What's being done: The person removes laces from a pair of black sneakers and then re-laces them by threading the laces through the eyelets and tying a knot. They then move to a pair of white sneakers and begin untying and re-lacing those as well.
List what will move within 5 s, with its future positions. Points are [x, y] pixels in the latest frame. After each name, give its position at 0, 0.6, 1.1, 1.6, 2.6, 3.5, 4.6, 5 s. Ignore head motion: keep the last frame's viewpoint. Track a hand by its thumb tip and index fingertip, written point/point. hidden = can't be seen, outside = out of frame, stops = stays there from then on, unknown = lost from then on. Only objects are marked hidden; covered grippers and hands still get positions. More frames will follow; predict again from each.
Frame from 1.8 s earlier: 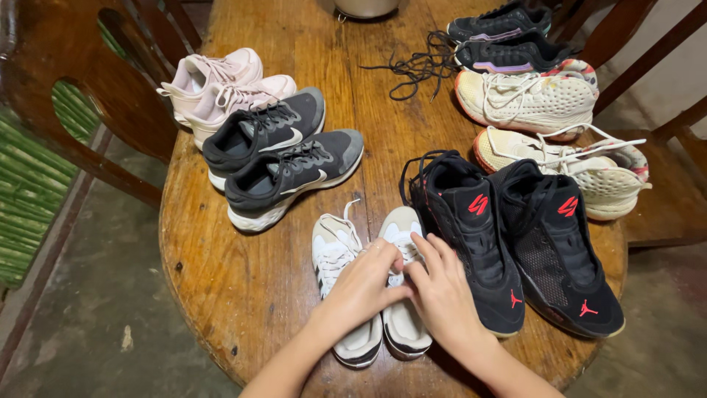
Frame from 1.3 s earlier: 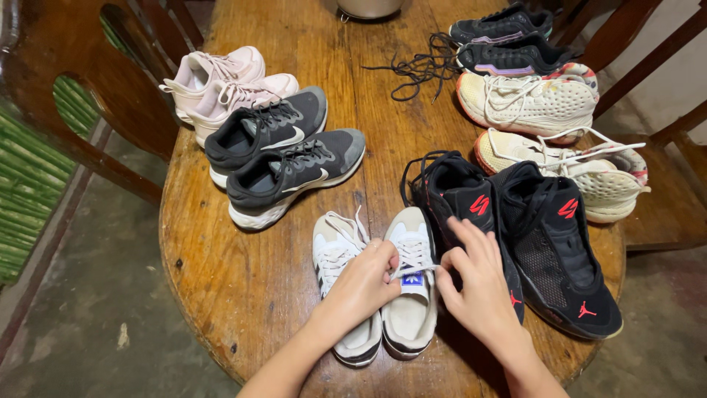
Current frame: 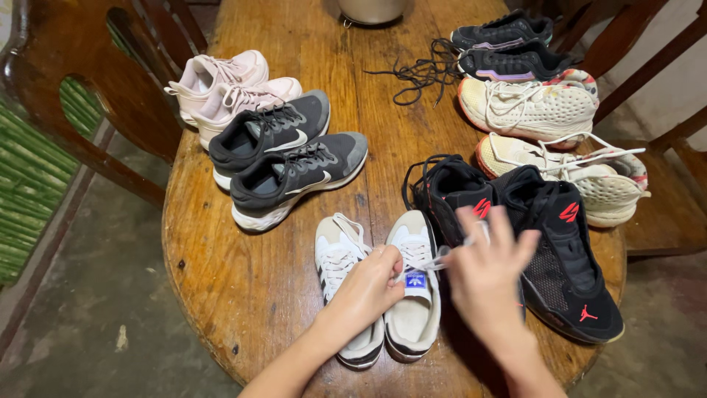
white Adidas sneaker with blue tongue label: [412, 286] [411, 287] [412, 285] [406, 292] [403, 293] [397, 292] [407, 301] [399, 293]
white shoelace: [426, 262] [453, 265] [437, 265] [415, 260] [411, 264] [396, 260] [426, 273] [401, 264]
left hand: [400, 285]/[394, 270] [406, 281]/[411, 271] [410, 261]/[399, 256] [404, 268]/[408, 240] [395, 261]/[395, 248] [407, 297]/[384, 264] [386, 299]/[383, 277] [385, 293]/[383, 272]
right hand: [453, 260]/[461, 256] [437, 284]/[449, 270] [432, 279]/[438, 274] [416, 291]/[429, 284] [417, 287]/[432, 252] [408, 291]/[398, 263] [474, 255]/[466, 269] [411, 287]/[411, 267]

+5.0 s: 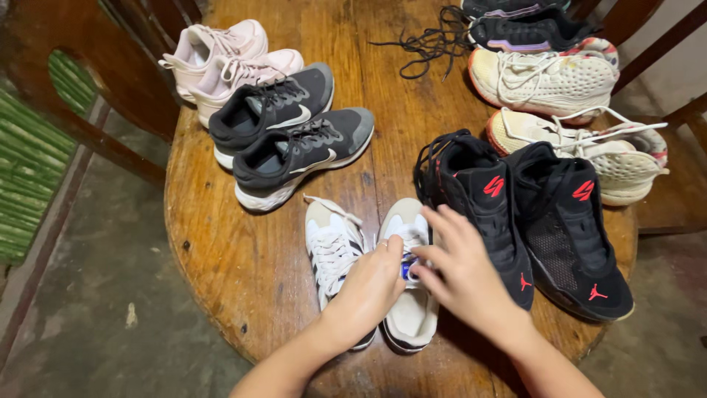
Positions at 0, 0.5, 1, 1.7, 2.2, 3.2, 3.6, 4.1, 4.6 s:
white shoelace: [412, 247] [433, 247] [459, 250] [413, 248] [431, 258] [417, 247] [415, 245] [402, 244] [372, 223]
left hand: [395, 276]/[393, 254] [392, 276]/[389, 255] [407, 260]/[410, 250] [371, 222]/[364, 211] [419, 261]/[414, 251] [403, 247]/[406, 237] [399, 249]/[406, 241] [411, 272]/[396, 221] [399, 273]/[401, 224]
right hand: [422, 271]/[423, 250] [477, 239]/[479, 235] [453, 281]/[468, 258] [430, 278]/[439, 266] [424, 273]/[432, 260] [421, 275]/[432, 269] [421, 274]/[431, 268] [420, 280]/[423, 251] [405, 272]/[407, 253]

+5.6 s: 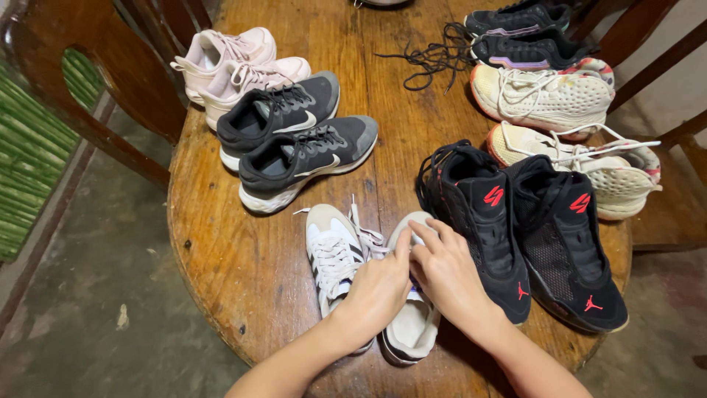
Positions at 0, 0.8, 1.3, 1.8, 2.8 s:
white shoelace: [376, 242] [408, 250] [456, 252] [449, 242] [431, 257]
left hand: [402, 275]/[401, 229] [401, 278]/[395, 222] [403, 280]/[393, 222] [414, 264]/[413, 257] [415, 266]/[404, 254]
right hand: [417, 265]/[422, 254] [409, 274]/[417, 259] [540, 210]/[550, 212] [590, 227]/[610, 220] [422, 280]/[432, 273]

